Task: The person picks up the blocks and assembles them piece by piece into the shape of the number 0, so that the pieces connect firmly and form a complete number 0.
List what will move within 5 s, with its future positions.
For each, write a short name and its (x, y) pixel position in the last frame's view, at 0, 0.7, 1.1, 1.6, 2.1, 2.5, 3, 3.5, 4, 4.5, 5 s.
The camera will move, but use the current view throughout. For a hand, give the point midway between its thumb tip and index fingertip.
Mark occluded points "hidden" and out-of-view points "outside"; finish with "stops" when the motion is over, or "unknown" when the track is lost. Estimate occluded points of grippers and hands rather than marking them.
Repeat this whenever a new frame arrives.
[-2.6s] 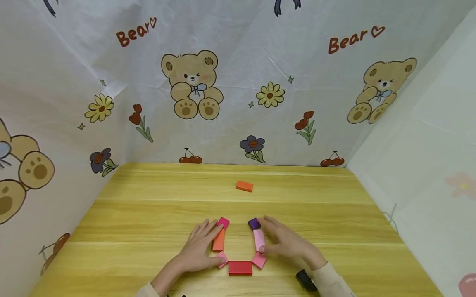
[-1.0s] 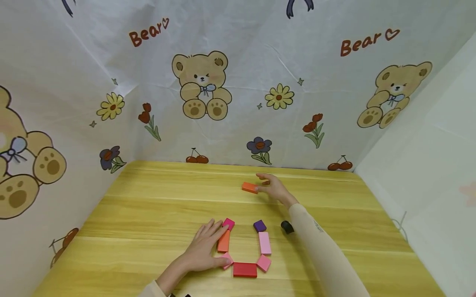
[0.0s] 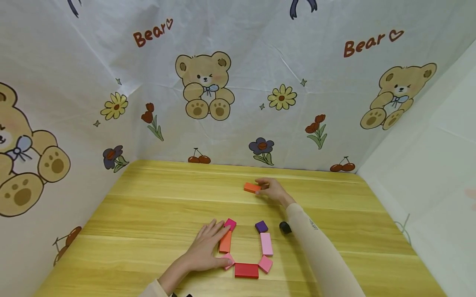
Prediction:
orange rectangular block: (252, 188) (252, 189) (252, 189) (253, 189) (254, 189) (256, 189) (256, 193) (252, 200) (250, 208) (248, 213) (247, 216)
right hand: (259, 187) (259, 190) (260, 190) (261, 190) (262, 190) (263, 191) (264, 195) (260, 202) (257, 209) (255, 214) (254, 217)

